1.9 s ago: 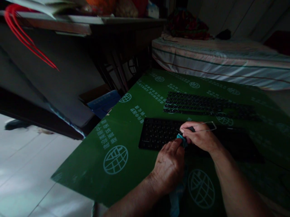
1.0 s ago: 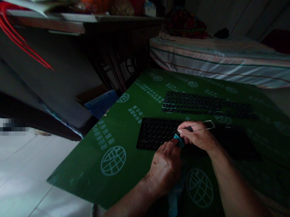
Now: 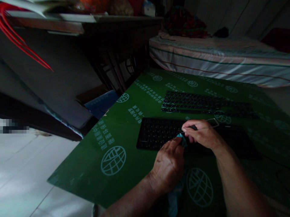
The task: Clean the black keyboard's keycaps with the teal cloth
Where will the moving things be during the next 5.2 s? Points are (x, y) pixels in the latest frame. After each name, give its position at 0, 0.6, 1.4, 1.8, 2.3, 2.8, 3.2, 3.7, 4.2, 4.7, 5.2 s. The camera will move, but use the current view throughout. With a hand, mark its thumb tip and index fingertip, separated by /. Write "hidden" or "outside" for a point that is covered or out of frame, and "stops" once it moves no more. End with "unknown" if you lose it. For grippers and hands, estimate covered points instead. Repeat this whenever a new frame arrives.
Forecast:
wire keycap puller with dark handle: (196, 127) (193, 128) (196, 127) (196, 127) (192, 128) (195, 127) (197, 127) (197, 127) (196, 127) (200, 127) (203, 125)
left hand: (179, 154)/(184, 153) (177, 153)/(181, 152) (181, 154)/(185, 152) (181, 153)/(185, 152) (176, 150)/(181, 150) (180, 151)/(184, 150) (184, 152)/(187, 151) (183, 152)/(187, 151) (183, 151)/(186, 151) (184, 153)/(188, 153) (186, 153)/(190, 152)
right hand: (184, 130)/(182, 132) (181, 130)/(178, 132) (184, 129)/(182, 131) (184, 129)/(182, 131) (180, 129)/(179, 131) (183, 130)/(182, 133) (184, 128)/(183, 131) (185, 128)/(183, 131) (185, 128)/(183, 131) (188, 131)/(187, 134) (191, 128)/(190, 130)

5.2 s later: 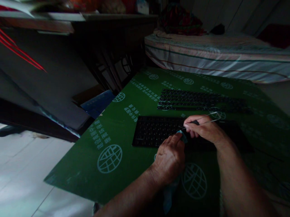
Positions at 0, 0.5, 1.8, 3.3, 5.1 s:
teal cloth: (173, 185) (173, 183) (173, 177) (174, 176) hidden
wire keycap puller with dark handle: (197, 122) (194, 123) (197, 133) (198, 131) (191, 125)
left hand: (180, 150)/(184, 148) (178, 148)/(182, 147) (177, 146)/(183, 143) (180, 141)/(185, 137) unknown

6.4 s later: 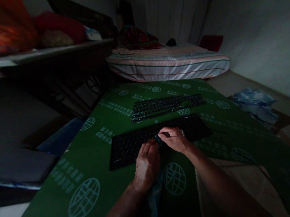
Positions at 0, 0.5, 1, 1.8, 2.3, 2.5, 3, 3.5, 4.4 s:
wire keycap puller with dark handle: (168, 134) (170, 137) (170, 137) (168, 139) (169, 138) (170, 138) (172, 136) (173, 135) (175, 129)
right hand: (159, 134)/(159, 137) (160, 137)/(162, 143) (160, 137)/(161, 141) (158, 140)/(159, 146) (160, 139)/(160, 144) (160, 138)/(161, 144) (163, 137)/(164, 143) (163, 136)/(165, 142) (165, 131)/(170, 138)

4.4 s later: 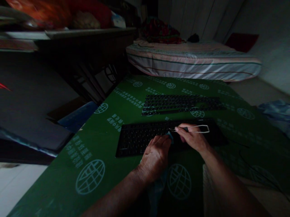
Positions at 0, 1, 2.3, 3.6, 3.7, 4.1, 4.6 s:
teal cloth: (159, 184) (161, 183) (162, 176) (163, 184) (163, 184) (162, 182) (163, 181)
wire keycap puller with dark handle: (187, 129) (187, 130) (195, 125) (186, 131) (186, 132) (187, 131) (193, 129)
left hand: (165, 148)/(173, 142) (168, 144)/(173, 141) (165, 137)/(168, 133) (172, 145)/(177, 142) (172, 144)/(177, 143) (171, 143)/(177, 140) (172, 146)/(179, 143)
right hand: (176, 128)/(180, 137) (175, 129)/(180, 137) (182, 123)/(186, 133) (176, 132)/(175, 137) (177, 133)/(175, 138) (177, 131)/(178, 137) (181, 129)/(188, 139)

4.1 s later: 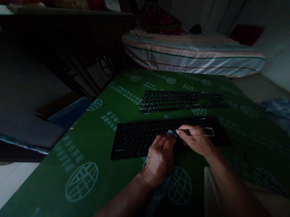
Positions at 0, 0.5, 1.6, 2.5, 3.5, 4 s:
wire keycap puller with dark handle: (189, 131) (195, 130) (192, 130) (191, 131) (191, 129) (195, 129)
left hand: (171, 145)/(178, 142) (171, 148)/(179, 144) (171, 145)/(178, 142) (171, 145)/(177, 140) (173, 143)/(179, 141) (177, 148)/(183, 144)
right hand: (177, 131)/(178, 138) (182, 129)/(189, 140) (180, 129)/(183, 138) (179, 129)/(179, 135) (179, 128)/(180, 134) (182, 129)/(188, 139)

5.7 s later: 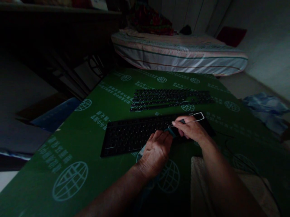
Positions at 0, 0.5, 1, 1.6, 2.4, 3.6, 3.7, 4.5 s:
teal cloth: (150, 183) (151, 184) (150, 186) (151, 180) (153, 178) (158, 175) (160, 173) (160, 172)
wire keycap puller with dark handle: (184, 121) (190, 117) (195, 116) (183, 121) (186, 120) (188, 118) (189, 118) (195, 116)
left hand: (167, 143)/(172, 141) (169, 144)/(174, 142) (168, 145)/(174, 141) (167, 139)/(172, 135) (171, 139)/(176, 137) (175, 136)/(180, 135) (176, 137)/(181, 136) (173, 135)/(178, 134)
right hand: (172, 122)/(174, 128) (178, 118)/(180, 124) (182, 117)/(185, 123) (172, 122)/(175, 128) (175, 120)/(177, 125) (177, 119)/(180, 124) (178, 118)/(181, 124) (184, 116)/(188, 125)

